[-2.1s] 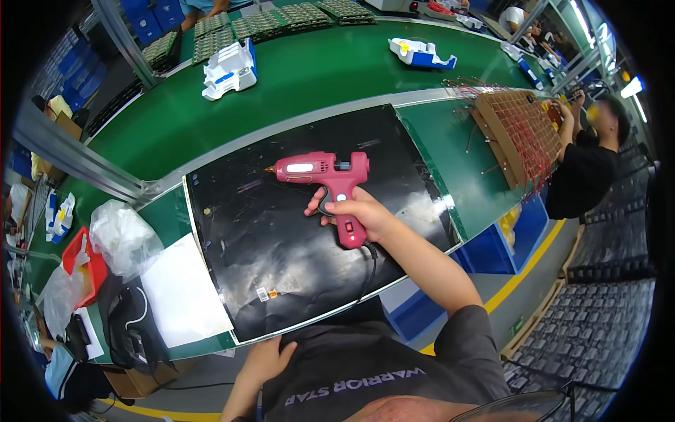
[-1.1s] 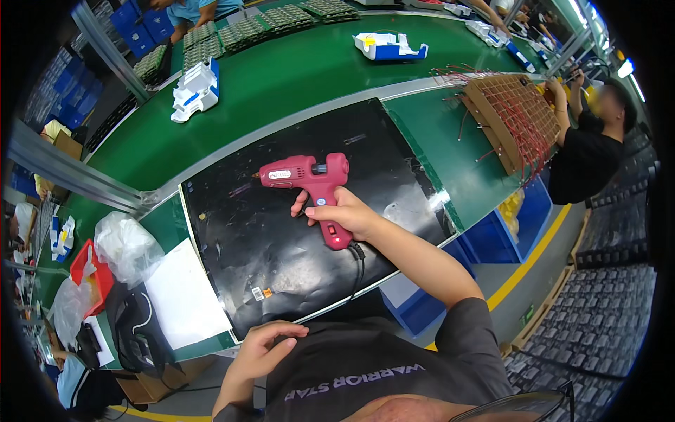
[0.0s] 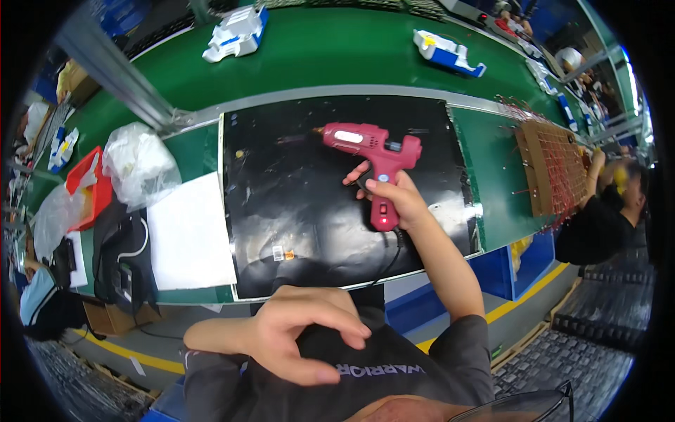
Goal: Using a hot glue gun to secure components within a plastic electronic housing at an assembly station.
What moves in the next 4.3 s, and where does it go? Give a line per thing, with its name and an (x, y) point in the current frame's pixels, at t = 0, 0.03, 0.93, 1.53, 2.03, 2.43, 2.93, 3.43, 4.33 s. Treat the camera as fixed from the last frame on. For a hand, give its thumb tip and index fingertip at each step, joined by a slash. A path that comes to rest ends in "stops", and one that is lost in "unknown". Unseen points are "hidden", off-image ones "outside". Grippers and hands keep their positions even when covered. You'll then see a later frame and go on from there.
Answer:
pink hot glue gun: (380, 154) (380, 154) (379, 152) (380, 151) (375, 157) (374, 157) (376, 159) (433, 188) (430, 203)
white and blue plastic housing with yellow part and red wire: (446, 54) (446, 54) (446, 54) (446, 54) (446, 54) (446, 54) (382, 45) (344, 127) (343, 204)
left hand: (338, 369)/(363, 326) (336, 384)/(367, 334) (329, 374)/(344, 326) (313, 291)/(319, 267) (295, 239)/(301, 213) (347, 55)/(351, 44) (352, 62)/(355, 50) (320, 171)/(320, 154) (323, 162)/(323, 158)
right hand: (365, 183)/(357, 168) (367, 182)/(359, 167) (371, 182)/(363, 166) (369, 183)/(362, 167) (362, 185)/(355, 172) (361, 187)/(352, 173) (360, 192)/(354, 175) (424, 241)/(412, 209) (415, 249)/(410, 219)

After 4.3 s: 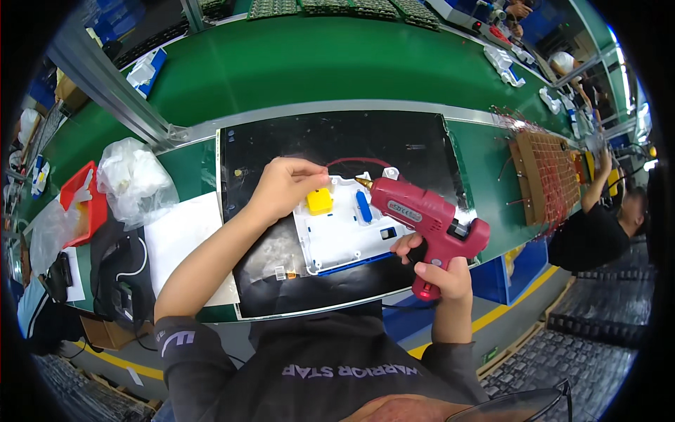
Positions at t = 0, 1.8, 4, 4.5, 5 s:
pink hot glue gun: (432, 224) (386, 235) hidden (392, 233) (395, 236)
right hand: (418, 268)/(413, 238) (378, 268)/(379, 256) unknown

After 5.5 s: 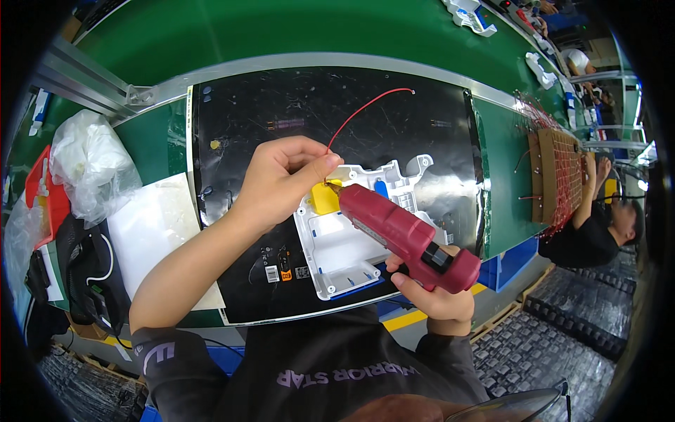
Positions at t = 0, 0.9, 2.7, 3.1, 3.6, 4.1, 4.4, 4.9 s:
pink hot glue gun: (409, 238) (408, 240) (407, 240) (406, 239) (410, 239) (422, 239) (430, 241) (438, 251)
right hand: (395, 280)/(397, 262) (393, 280)/(397, 261) (394, 280)/(396, 263) (392, 281)/(396, 261) (394, 282)/(398, 263) (407, 288)/(406, 262) (413, 295)/(414, 261) (425, 299)/(425, 274)

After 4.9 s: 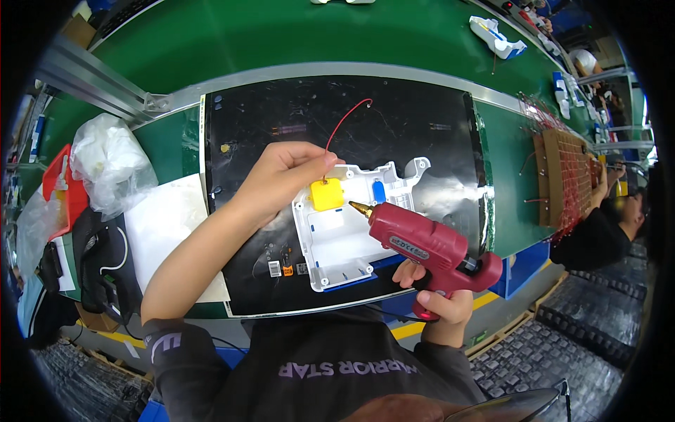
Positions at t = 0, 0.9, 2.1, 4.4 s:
pink hot glue gun: (433, 249) (434, 258) (436, 262) (415, 266)
white and blue plastic housing with yellow part and red wire: (355, 222) (355, 225) (366, 215) (372, 230)
left hand: (333, 160)/(340, 162) (330, 166)/(338, 173) (342, 150)/(350, 151) (357, 173)/(355, 176)
right hand: (420, 297)/(419, 271) (421, 304)/(418, 280) (423, 307)/(421, 283) (398, 301)/(401, 282)

